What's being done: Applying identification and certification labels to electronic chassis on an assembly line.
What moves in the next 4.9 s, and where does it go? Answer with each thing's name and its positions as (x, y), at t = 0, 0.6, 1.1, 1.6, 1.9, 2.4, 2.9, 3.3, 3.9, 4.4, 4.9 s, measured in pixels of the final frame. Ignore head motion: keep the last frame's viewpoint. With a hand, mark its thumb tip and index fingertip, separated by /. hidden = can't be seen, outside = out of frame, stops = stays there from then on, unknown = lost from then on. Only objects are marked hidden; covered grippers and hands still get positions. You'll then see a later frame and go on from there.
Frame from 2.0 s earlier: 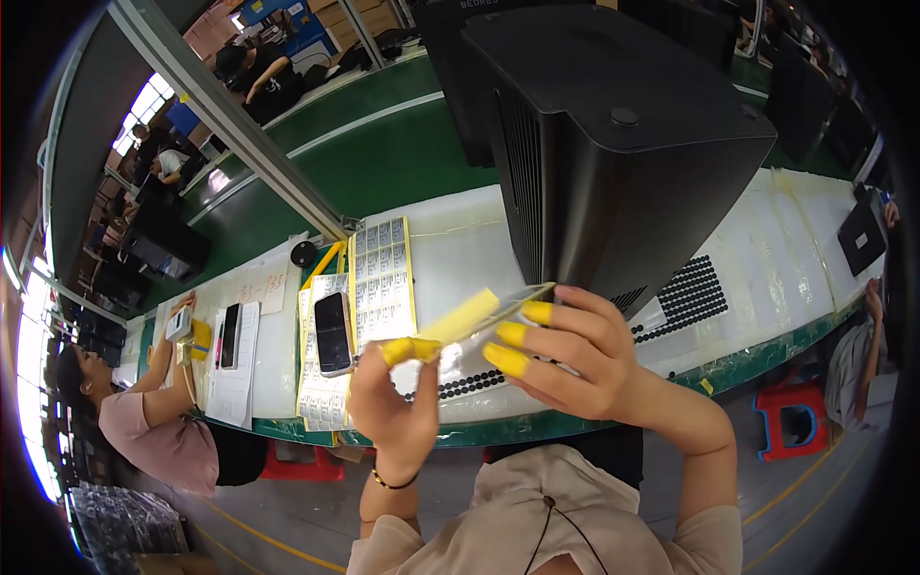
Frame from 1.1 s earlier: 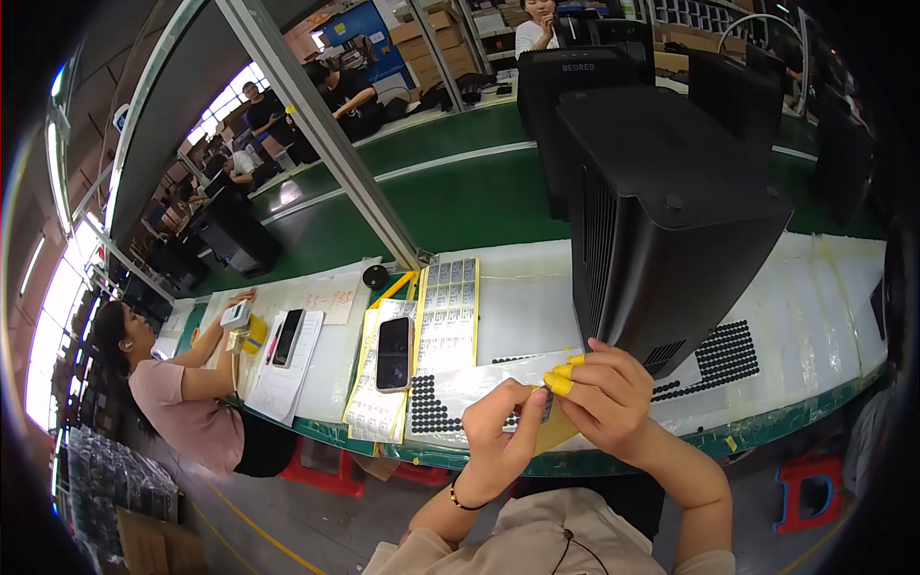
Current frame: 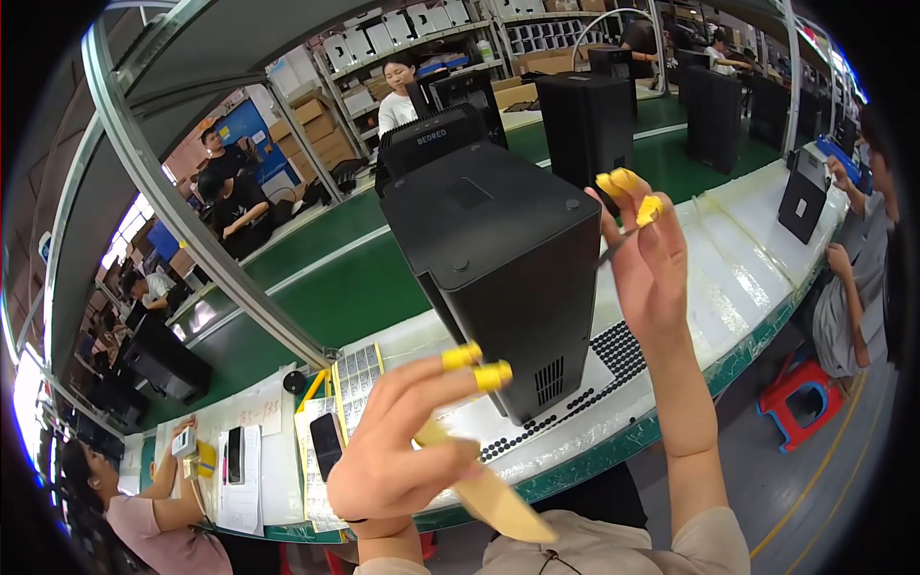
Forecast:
black dehumidifier chassis: (503, 273) (478, 270) (480, 273) (498, 356) (505, 378) (535, 377) (519, 377) (520, 376) (499, 377) (480, 272) (438, 269)
yellow-backed label sheet: (489, 492) (482, 366) (510, 365) (562, 482) (583, 531) (606, 546) (599, 549) (599, 548) (590, 540) (549, 380) (418, 333)
silver certification label: (615, 247) (578, 291) (565, 196) (487, 316) (496, 358) (532, 383) (501, 388) (500, 382) (514, 359) (452, 213) hidden
left hand: (482, 469)/(462, 446) (418, 323)/(412, 326) (433, 350)/(420, 343) (505, 517)/(469, 500) (506, 549)/(493, 540) (502, 549)/(488, 550) (497, 547)/(483, 551) (497, 548)/(485, 545) (505, 543)/(475, 531) (512, 373)/(498, 381) (349, 280)/(361, 279)
right hand: (647, 229)/(636, 191) (610, 255)/(599, 240) (611, 174)/(606, 154) (497, 278)/(437, 177) (490, 324)/(424, 211) (517, 361)/(465, 208) (505, 353)/(452, 218) (504, 344)/(453, 222) (507, 246)/(466, 173) (524, 168)/(490, 171) (487, 174)/(493, 149)

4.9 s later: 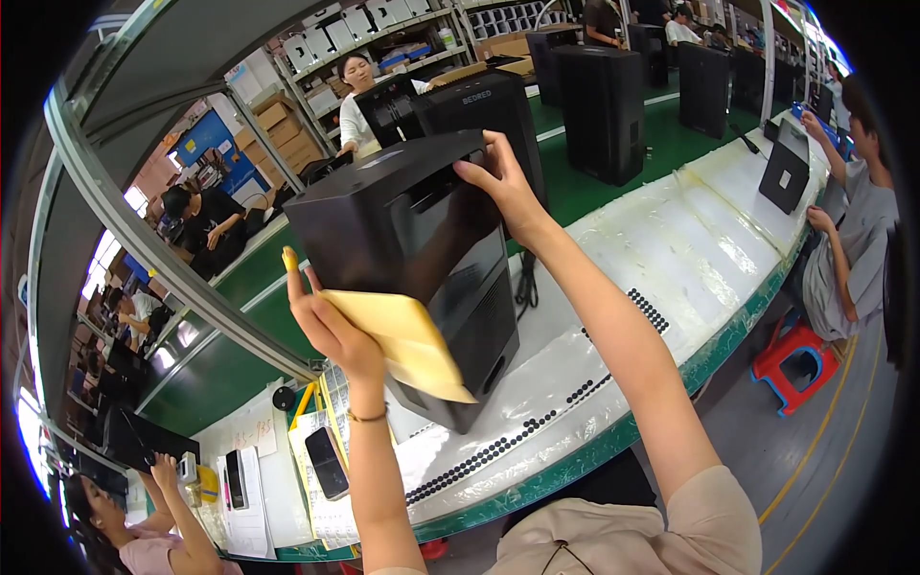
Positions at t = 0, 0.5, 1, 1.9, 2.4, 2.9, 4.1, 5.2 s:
black dehumidifier chassis: (417, 273) (358, 281) (348, 289) (364, 281) (337, 233) (344, 206) (386, 189) (386, 189)
black dehumidifier chassis: (489, 118) (489, 118) (489, 118) (489, 118) (489, 118) (489, 118) (539, 129) (568, 200)
yellow-backed label sheet: (402, 342) (320, 358) (355, 396) (332, 389) stops
silver certification label: hidden hidden hidden hidden (314, 183) (310, 158) (352, 130) (352, 130)
left hand: (322, 296)/(335, 293) (293, 318)/(304, 318) (318, 354)/(320, 353) (487, 335)/(476, 305) (418, 290)/(436, 265) (480, 308)/(472, 285) (478, 300)/(464, 283) (497, 296)/(524, 282)
right hand: (462, 165)/(465, 138) (344, 191)/(359, 155) (351, 188)/(364, 153) (360, 186)/(369, 149) (380, 208)/(373, 178) (351, 177)/(348, 156) (566, 71)/(583, 78) (716, 294)/(687, 248)

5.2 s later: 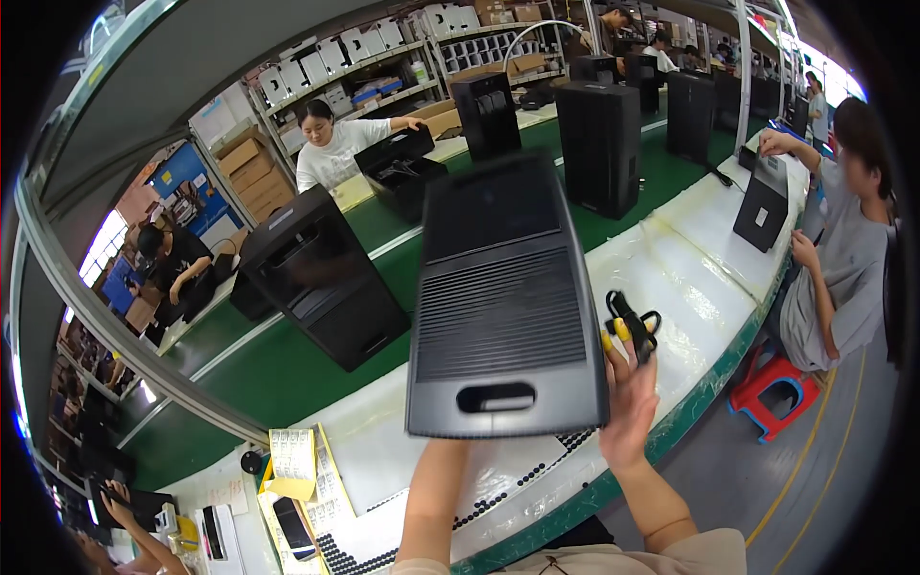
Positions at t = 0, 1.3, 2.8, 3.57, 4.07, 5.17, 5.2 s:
black dehumidifier chassis: (503, 295) (431, 365) (388, 406) stops
round black rubber foot: hidden hidden hidden (452, 401) (419, 394) hidden hidden
left hand: (444, 373)/(472, 356) (463, 468)/(353, 432) (457, 521)/(453, 518) (459, 517)/(453, 516) unknown
right hand: (665, 397)/(641, 332) (502, 355)/(493, 332) (496, 511)/(484, 503) (465, 410)/(476, 392) (435, 378)/(440, 363) (468, 387)/(475, 368) (468, 388)/(476, 369)

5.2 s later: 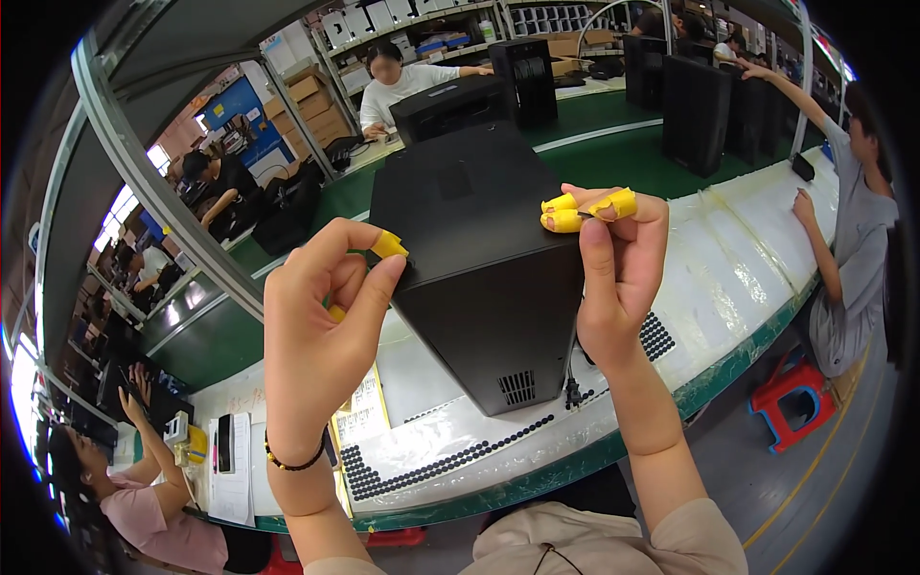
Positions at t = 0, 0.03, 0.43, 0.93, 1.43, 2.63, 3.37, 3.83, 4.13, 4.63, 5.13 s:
yellow-backed label sheet: (330, 368) (330, 368) (330, 368) (330, 368) (330, 368) (330, 368) (330, 368) (330, 368) (345, 363) (361, 394) (446, 494)
round black rubber foot: (407, 260) (407, 257) (411, 267) (412, 275) (422, 274) (432, 250) stops
round black rubber foot: (586, 216) (586, 215) (589, 215) (480, 121) (482, 127) hidden hidden hidden hidden hidden hidden
left hand: (387, 262)/(377, 249) (389, 261)/(380, 249) (395, 280)/(393, 274) (425, 324)/(405, 273) (438, 326)/(406, 273) (385, 155)/(377, 130) (373, 174)/(374, 148) (322, 345)/(312, 335) (326, 363)/(307, 355) (326, 378)/(321, 373) (457, 433)/(442, 405)
right hand: (589, 223)/(598, 206) (590, 223)/(598, 207) (595, 223)/(603, 207) (486, 121)/(490, 117) (489, 124)/(492, 129) (480, 127)/(462, 114) (475, 126)/(460, 109) (631, 152)/(622, 129) (647, 249)/(642, 226) (546, 429)/(550, 416) (479, 468)/(474, 433)

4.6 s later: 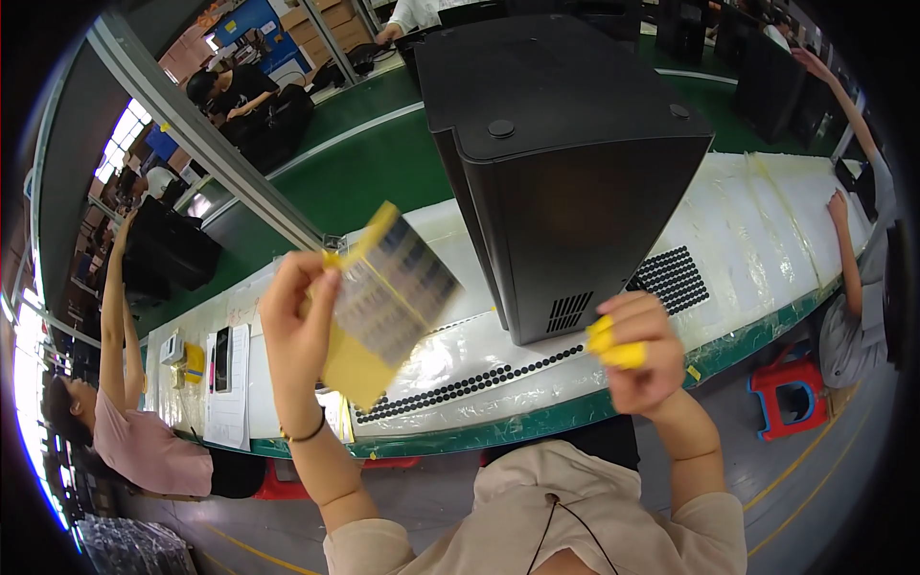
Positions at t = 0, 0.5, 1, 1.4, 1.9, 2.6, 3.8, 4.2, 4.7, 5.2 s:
yellow-backed label sheet: (385, 302) (480, 435) (529, 351) (555, 360) (559, 356) (560, 354) (544, 356) (544, 356) (556, 358) (560, 378)
left hand: (337, 284)/(331, 278) (494, 358)/(479, 322) (495, 386)/(494, 364) (585, 395)/(547, 342) (570, 396)/(560, 367) (560, 398)/(572, 381) (559, 390)/(576, 367) (561, 391)/(578, 369) (567, 386)/(573, 363) (573, 403)/(561, 354)
right hand: (600, 365)/(610, 350) (513, 402)/(513, 359) (591, 353)/(596, 346) (594, 388)/(606, 373) (573, 393)/(584, 371) (566, 389)/(578, 368) (586, 384)/(596, 370) (586, 383)/(599, 372) (587, 377)/(592, 379) (596, 369)/(606, 371)

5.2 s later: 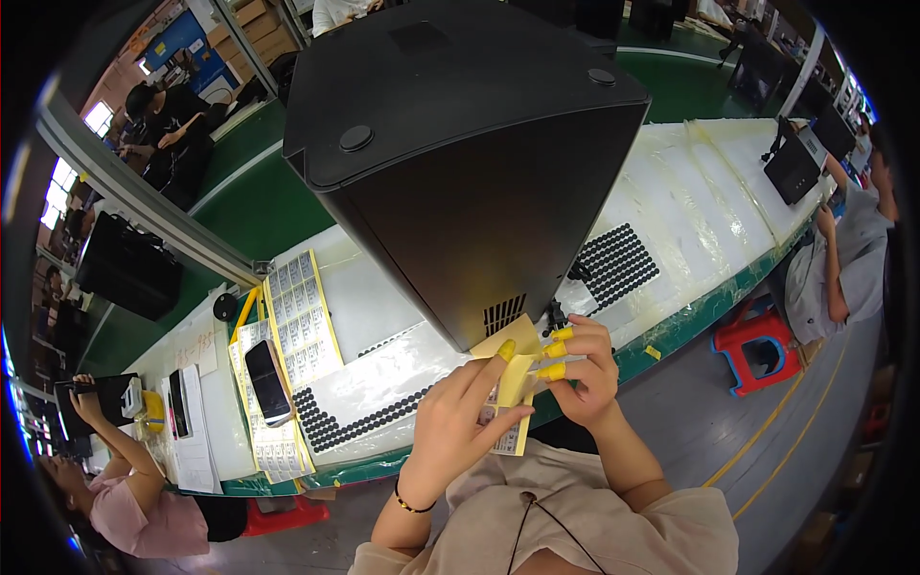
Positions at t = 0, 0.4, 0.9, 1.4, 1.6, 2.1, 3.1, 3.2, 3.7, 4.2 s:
black dehumidifier chassis: (467, 161) (467, 161) (467, 161) (472, 165) (479, 177) (521, 283) (511, 304) (511, 306) (511, 309) (504, 237)
yellow-backed label sheet: (509, 381) (367, 392) (341, 355) (341, 355) (341, 355) (341, 355) (341, 355) (341, 355) (341, 355) hidden
silver certification label: (535, 385) (585, 332) (620, 317) (714, 241) (738, 169) (662, 329) (587, 395) (590, 396) (574, 399) (497, 182)
round black rubber foot: (601, 78) (601, 78) (601, 78) (595, 104) (643, 172) (710, 409) (701, 438) (702, 441) (697, 442) (677, 345)
round black rubber foot: (355, 138) (355, 138) (355, 138) (381, 219) (395, 260) (494, 526) (486, 556) (488, 560) (485, 561) (420, 449)
round black rubber foot: hidden hidden hidden hidden hidden (310, 55) (282, 92) (279, 93) (274, 100) (276, 22)
left hand: (525, 407)/(503, 359) (395, 406)/(322, 369) (309, 262)/(231, 196) (345, 207)/(266, 60) (360, 331)/(253, 140) outside outside/(343, 572) outside/(349, 572) outside (427, 553)/(249, 474)
right hand: (544, 369)/(555, 370) (608, 331)/(618, 327) (640, 304)/(647, 302) (744, 199)/(752, 125) (778, 106)/outside (602, 217)/outside (572, 325)/(455, 11) (569, 316)/(463, 17) (561, 304)/(463, 68) (625, 17)/outside

